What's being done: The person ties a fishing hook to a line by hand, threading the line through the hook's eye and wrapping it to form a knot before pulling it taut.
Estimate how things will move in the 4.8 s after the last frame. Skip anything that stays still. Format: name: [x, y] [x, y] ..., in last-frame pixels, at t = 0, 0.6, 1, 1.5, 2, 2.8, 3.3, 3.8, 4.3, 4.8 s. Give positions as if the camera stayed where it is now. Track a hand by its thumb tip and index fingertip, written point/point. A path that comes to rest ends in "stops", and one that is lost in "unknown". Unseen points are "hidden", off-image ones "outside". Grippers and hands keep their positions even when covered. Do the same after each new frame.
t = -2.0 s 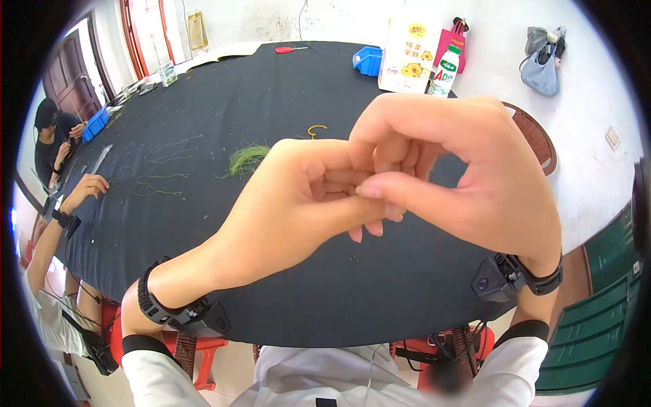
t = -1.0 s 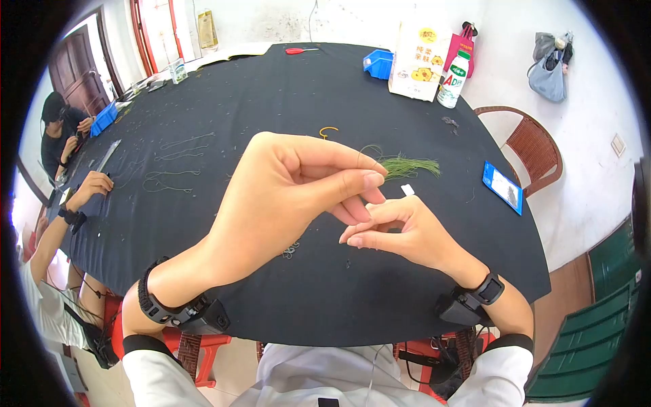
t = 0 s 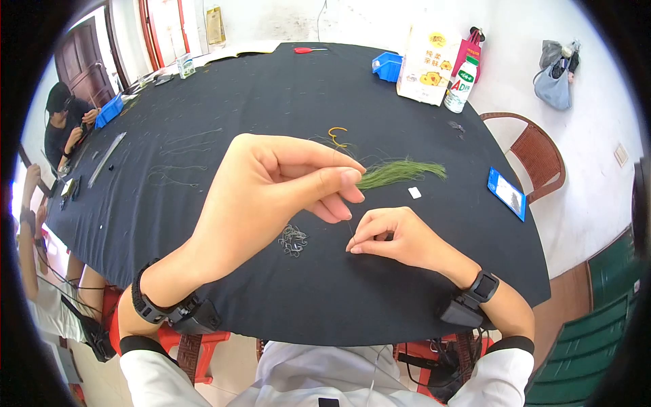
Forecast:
green line with tied hook: [349, 226] [242, 199] [164, 193] [152, 203] [153, 207] [165, 205] stops
green fishing line strand: hidden hidden hidden hidden hidden hidden hidden hidden [346, 151] [378, 139]
left hand: [346, 169]/[356, 167] [184, 140]/[199, 137] [115, 159]/[126, 158] [118, 191]/[124, 191] [131, 198]/[133, 199] [130, 208]/[128, 205] [259, 199]/[256, 189] [313, 168]/[314, 154] [316, 172]/[315, 167] [314, 173]/[313, 169]
right hand: [358, 251]/[351, 248] [303, 238]/[297, 236] [219, 220]/[218, 218] [193, 204]/[193, 205] [186, 203]/[186, 201] [269, 161]/[277, 166] [405, 157]/[405, 161] [314, 136]/[314, 131] [320, 125]/[323, 126] [408, 104]/[404, 107]

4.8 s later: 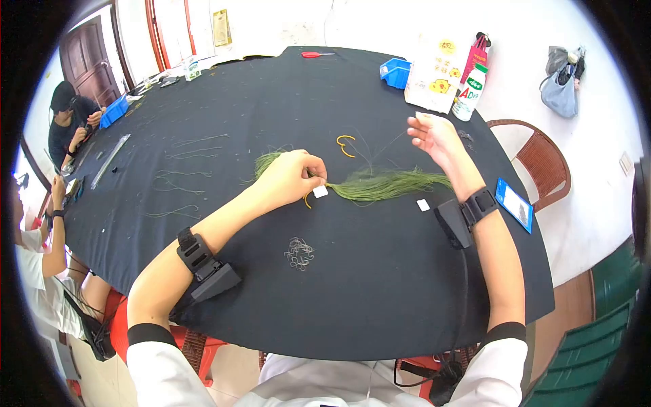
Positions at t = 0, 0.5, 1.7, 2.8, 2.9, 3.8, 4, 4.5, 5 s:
green fishing line strand: [387, 149] [437, 156] [398, 221] [395, 223] [395, 223] [396, 222] [397, 220] [396, 220] hidden
left hand: [321, 183]/[320, 179] [321, 183]/[319, 180] [337, 269]/[344, 263] [332, 272]/[339, 264] [329, 266]/[334, 259] [294, 230]/[292, 223] [288, 236]/[288, 228] [295, 228]/[292, 224] [297, 237]/[294, 231]
right hand: [418, 113]/[413, 116] [497, 135]/[494, 137] [353, 265]/[345, 255] [356, 269]/[351, 274] [357, 267]/[352, 273] stops

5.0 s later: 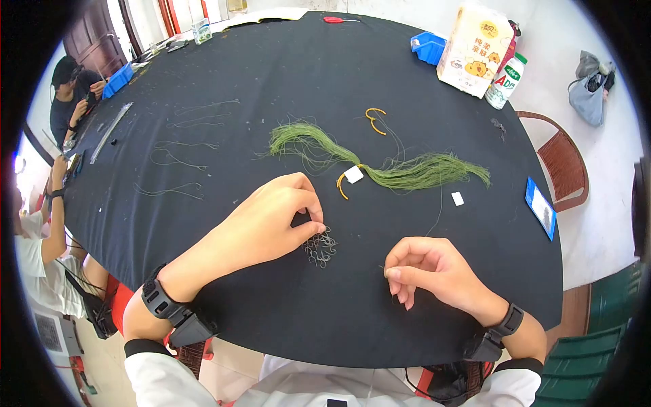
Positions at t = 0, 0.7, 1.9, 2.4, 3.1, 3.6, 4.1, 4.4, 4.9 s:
green fishing line strand: hidden hidden [429, 239] [430, 240] [428, 240] [429, 240] [429, 240] [433, 236] [421, 256]
small metal fishing hook: hidden [328, 228] [375, 283] [378, 283] [379, 289] hidden hidden hidden [383, 293]
left hand: [319, 229]/[316, 221] [320, 231]/[316, 222] [362, 287]/[369, 278] [363, 290]/[370, 280] [361, 291]/[374, 284] [361, 291]/[375, 283] [360, 288]/[373, 281] [361, 283]/[372, 278] [365, 295]/[374, 288]

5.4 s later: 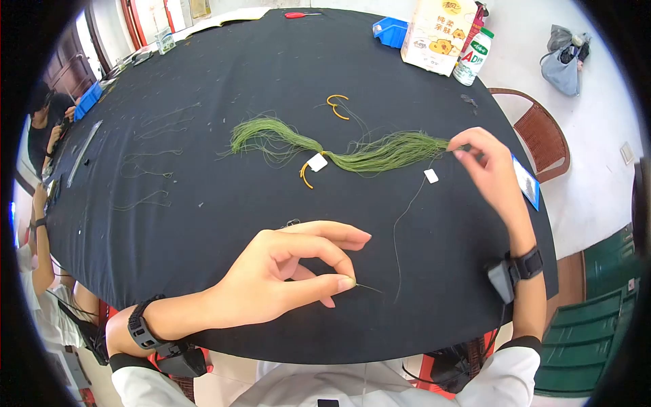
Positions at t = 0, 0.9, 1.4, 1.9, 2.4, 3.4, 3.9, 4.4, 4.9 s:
green fishing line strand: [396, 229] [393, 235] [381, 231] [378, 233] [375, 242] [387, 298] [394, 305] [385, 283] [376, 260]
small metal fishing hook: [356, 284] [361, 271] [374, 274] [367, 267] [366, 271] [364, 271] [365, 275] [362, 262] [358, 261]
left hand: [344, 288]/[354, 283] [346, 272]/[359, 266] [361, 277]/[368, 275] [355, 267]/[362, 266] [355, 269]/[358, 270] [351, 268]/[352, 269] [353, 271]/[354, 273] [351, 265]/[355, 262] [342, 270]/[344, 262]
right hand: [458, 156]/[455, 147] [418, 213]/[418, 206] [391, 268]/[393, 258] [386, 264]/[389, 254] [382, 271]/[387, 263] [389, 275]/[380, 260] unknown

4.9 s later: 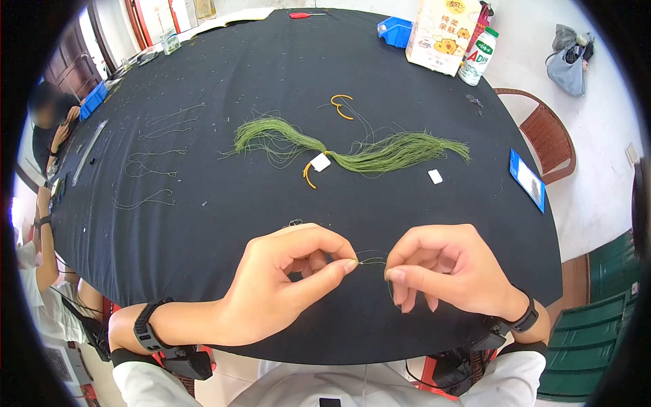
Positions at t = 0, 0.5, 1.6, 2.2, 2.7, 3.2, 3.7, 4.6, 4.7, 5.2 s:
green fishing line strand: [376, 261] [391, 277] [369, 266] [375, 271] [363, 265] [361, 266] [361, 273] [359, 276] [362, 281] [374, 275]
small metal fishing hook: [359, 263] [363, 268] [364, 273] [361, 269] [358, 260] [356, 260] [356, 260] [356, 260] [360, 267] [368, 288]
left hand: [342, 271]/[345, 263] [341, 276]/[347, 268] [343, 282]/[351, 270] [341, 280]/[347, 268] [343, 268]/[349, 260] [342, 264]/[342, 256] [352, 272]/[357, 268] [336, 270]/[341, 259] [337, 277]/[345, 267] [348, 292]/[358, 280]
right hand: [395, 276]/[390, 277] [396, 261]/[388, 261] [387, 275]/[378, 277] [397, 275]/[393, 258] [377, 280]/[376, 271] [372, 289]/[376, 269] [392, 276]/[376, 265] [373, 298]/[375, 286] [379, 297]/[380, 283] [388, 275]/[393, 259]

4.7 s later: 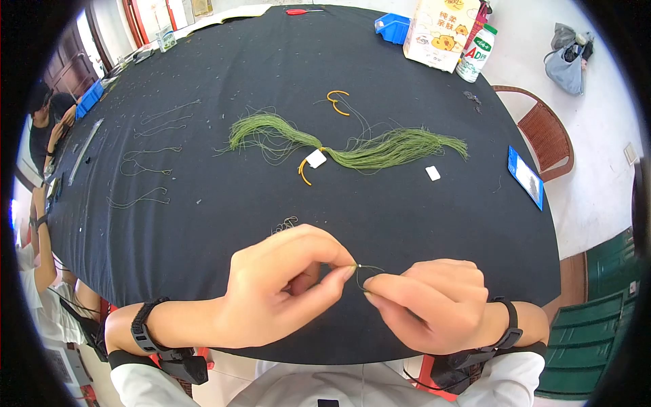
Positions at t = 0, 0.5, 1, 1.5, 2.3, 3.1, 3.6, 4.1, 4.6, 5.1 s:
green fishing line strand: [359, 280] [372, 274] [363, 282] [367, 275] [362, 279] [368, 284] [361, 290] [376, 268] [373, 286] [417, 288]
small metal fishing hook: [357, 266] [365, 287] [361, 275] [365, 286] [363, 278] [367, 298] [365, 285] [370, 293] [376, 300] [399, 276]
left hand: [334, 275]/[342, 265] [344, 291]/[355, 279] [340, 281]/[349, 271] [344, 292]/[354, 280] [341, 282]/[349, 270] [341, 296]/[355, 289] [339, 291]/[348, 277] [344, 292]/[352, 283] [347, 304]/[359, 290] [370, 280]/[389, 272]
right hand: [377, 296]/[378, 282] [386, 273]/[391, 257] [379, 291]/[374, 284] [383, 274]/[384, 262] [365, 286]/[360, 283] [382, 274]/[378, 260] [363, 302]/[361, 296] [398, 310]/[382, 292] [382, 274]/[377, 265] [405, 252]/[398, 247]

